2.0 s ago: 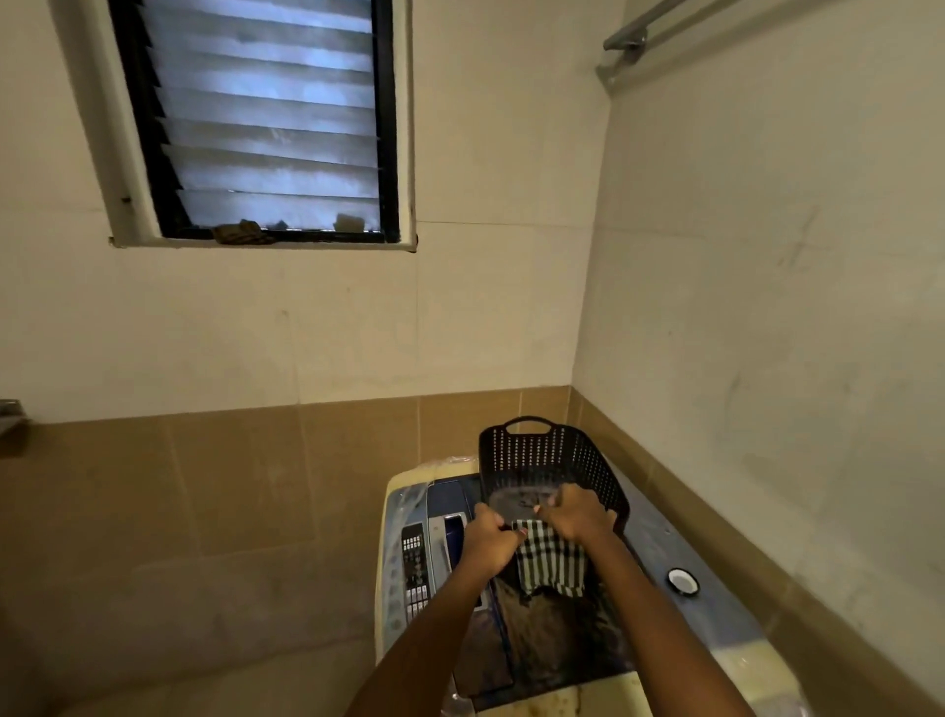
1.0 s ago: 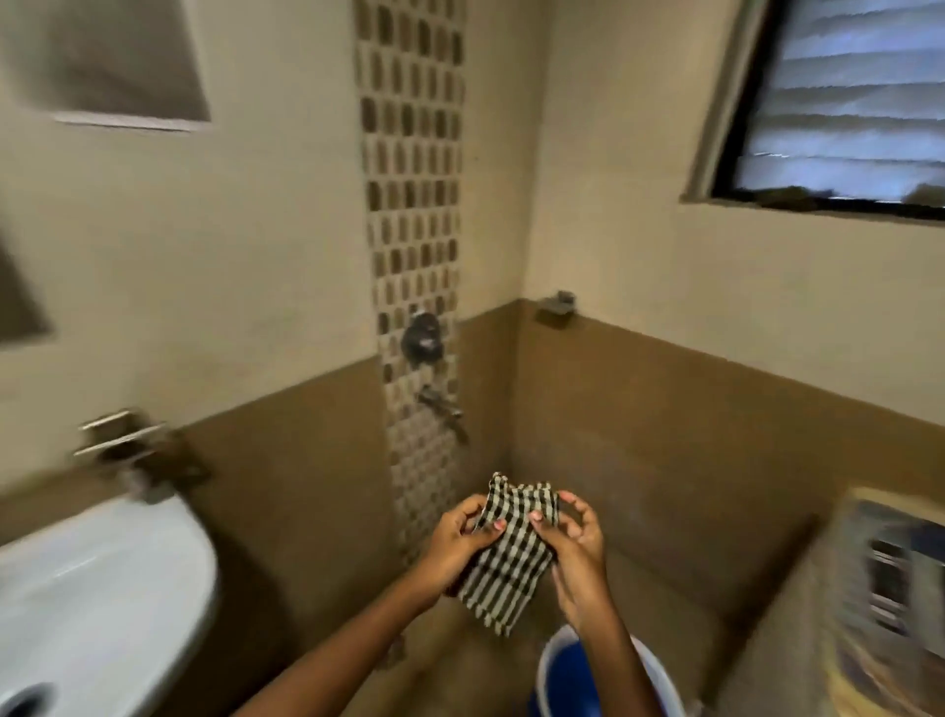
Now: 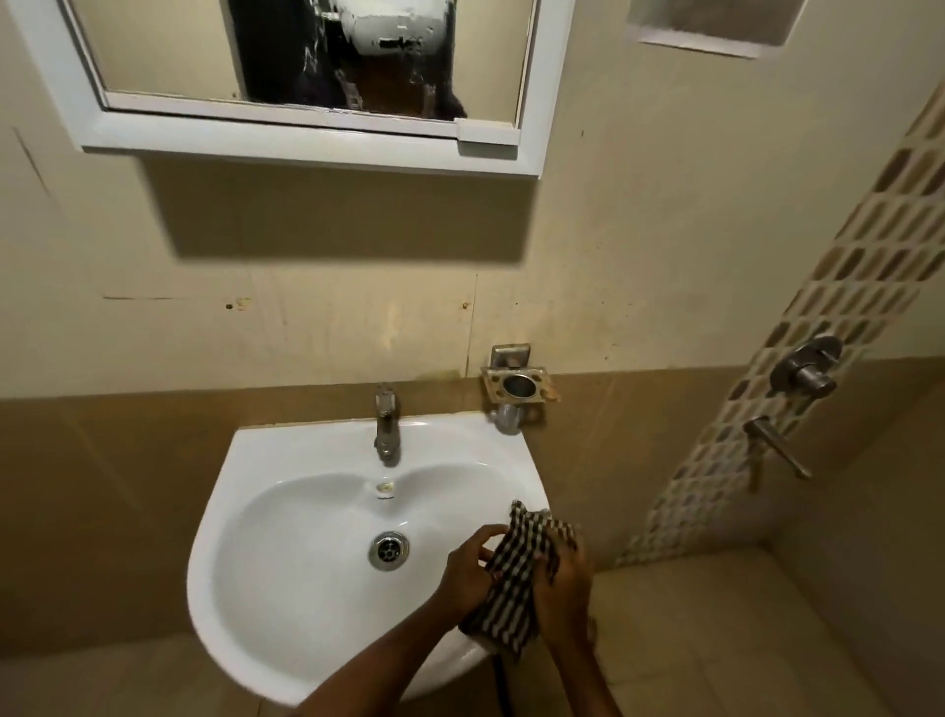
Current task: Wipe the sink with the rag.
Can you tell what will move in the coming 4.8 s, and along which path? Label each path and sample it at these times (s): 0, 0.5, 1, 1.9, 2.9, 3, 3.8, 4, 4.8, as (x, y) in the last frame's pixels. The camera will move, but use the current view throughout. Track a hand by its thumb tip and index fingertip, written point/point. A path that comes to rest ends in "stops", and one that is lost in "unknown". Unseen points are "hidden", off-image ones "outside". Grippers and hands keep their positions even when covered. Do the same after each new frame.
black and white checkered rag: (518, 577) (523, 504) (457, 433) (338, 445) (362, 670) (327, 666) (473, 499) (443, 586) (343, 625)
left hand: (495, 570)/(512, 531) (457, 530)/(478, 501) (272, 530)/(293, 511) (192, 505)/(187, 494) (217, 533)/(223, 492) (213, 540)/(223, 492) (210, 542)/(225, 494) (211, 543)/(225, 494) (214, 536)/(226, 491)
right hand: (540, 551)/(547, 541) (523, 481)/(544, 472) (442, 441)/(458, 431) (340, 455)/(345, 439) (319, 695)/(321, 643) (294, 682)/(295, 634) (472, 516)/(455, 498) (436, 596)/(425, 588) (346, 572)/(337, 553)

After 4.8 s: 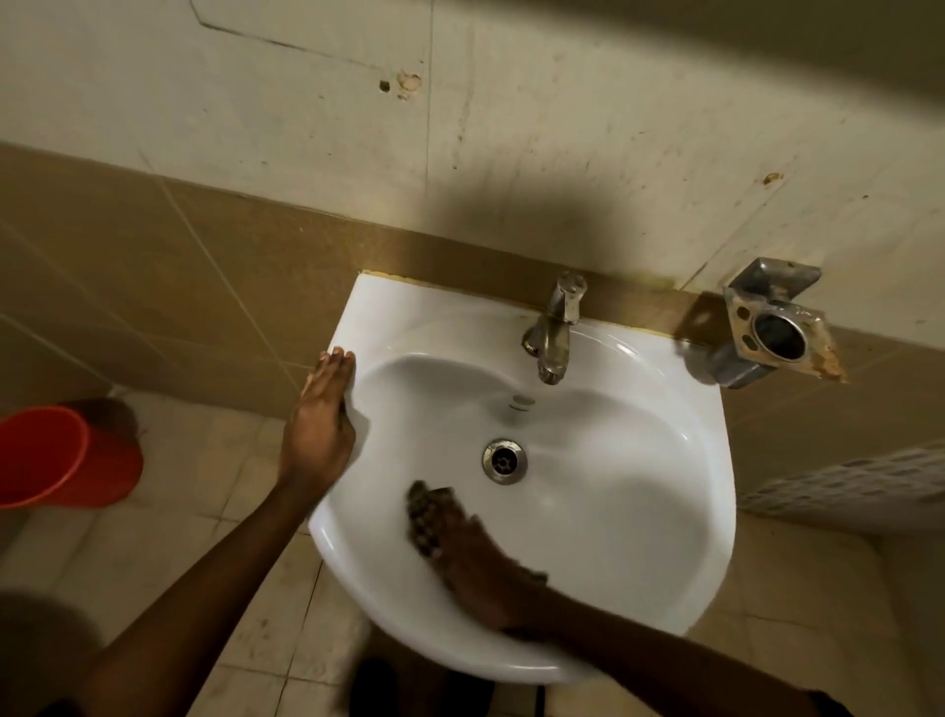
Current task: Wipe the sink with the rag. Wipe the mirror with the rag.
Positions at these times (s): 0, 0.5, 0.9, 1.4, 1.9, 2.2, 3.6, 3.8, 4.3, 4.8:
black and white checkered rag: (446, 529) (462, 439) (393, 473) (569, 432) (588, 464) (398, 513) (775, 510) (669, 464) (626, 470) hidden
left hand: (327, 404)/(344, 353) (342, 389)/(345, 351) (341, 388)/(343, 351) (336, 390)/(342, 350) (337, 388)/(345, 350) (338, 388)/(344, 350) (553, 427)/(566, 418) (713, 420)/(709, 384) (671, 418)/(651, 264) unknown
right hand: (463, 486)/(452, 454) (438, 423)/(469, 418) (384, 496)/(389, 452) (570, 427)/(554, 425) (594, 496)/(553, 451) (386, 532)/(369, 482) (882, 561)/(738, 415) (678, 397)/(692, 295) (653, 497)/(711, 306) unknown

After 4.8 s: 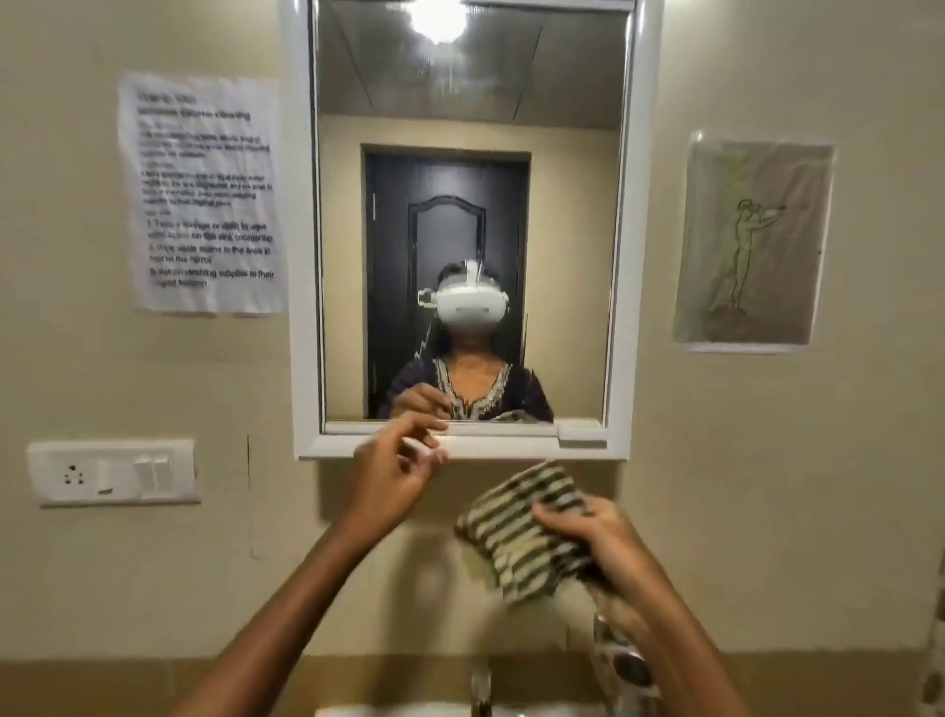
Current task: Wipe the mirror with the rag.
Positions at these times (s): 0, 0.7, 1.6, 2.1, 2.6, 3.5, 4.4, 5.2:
black and white checkered rag: (521, 532) (617, 30) (537, 3) (611, 200) (364, 35) (323, 142) (379, 271) (393, 390)
left hand: (438, 458)/(451, 435) (285, 106)/(279, 75) (290, 105)/(288, 88) (271, 93)/(273, 75) (257, 89)/(261, 70) (181, 70)/(249, 86) (282, 120)/(268, 95) (303, 129)/(275, 75)
right hand: (528, 520)/(521, 516) (554, 28)/outside (533, 46)/outside (587, 235)/(614, 182) (356, 83)/(347, 2) (318, 186)/(297, 130) (389, 318)/(357, 282) (423, 414)/(380, 389)

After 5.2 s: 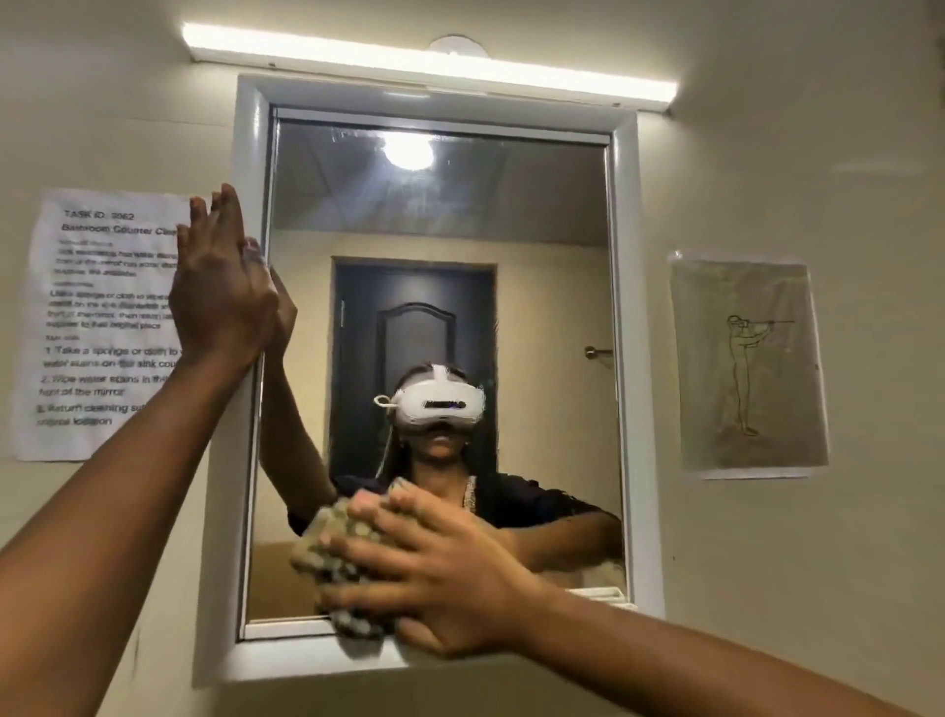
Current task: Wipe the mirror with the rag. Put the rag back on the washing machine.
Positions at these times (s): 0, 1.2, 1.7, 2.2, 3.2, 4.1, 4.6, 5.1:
black and white checkered rag: (347, 562) (573, 160) (554, 358) (533, 579) (451, 216) (651, 578) outside hidden
right hand: (388, 596)/(328, 562) (568, 179)/(567, 125) unknown

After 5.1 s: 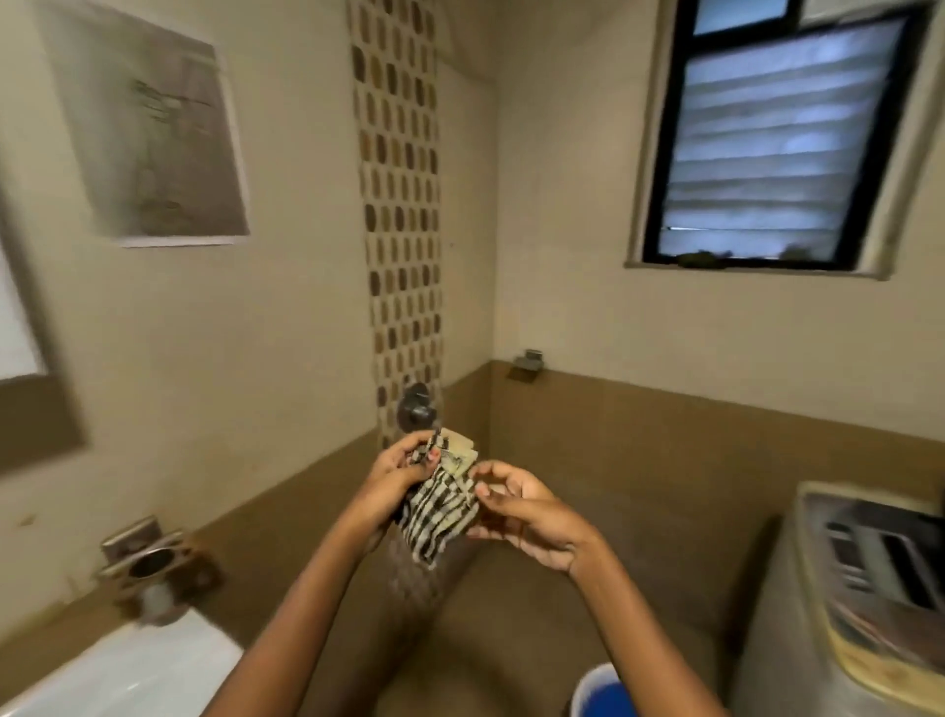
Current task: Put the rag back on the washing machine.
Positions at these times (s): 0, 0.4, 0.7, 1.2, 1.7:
black and white checkered rag: (439, 497) (708, 532) (942, 553) outside outside
left hand: (441, 468)/(449, 443) (650, 468)/(704, 496) (895, 563)/(886, 526) outside outside
right hand: (466, 501)/(464, 484) (740, 486)/(723, 483) (939, 497)/(919, 477) outside outside

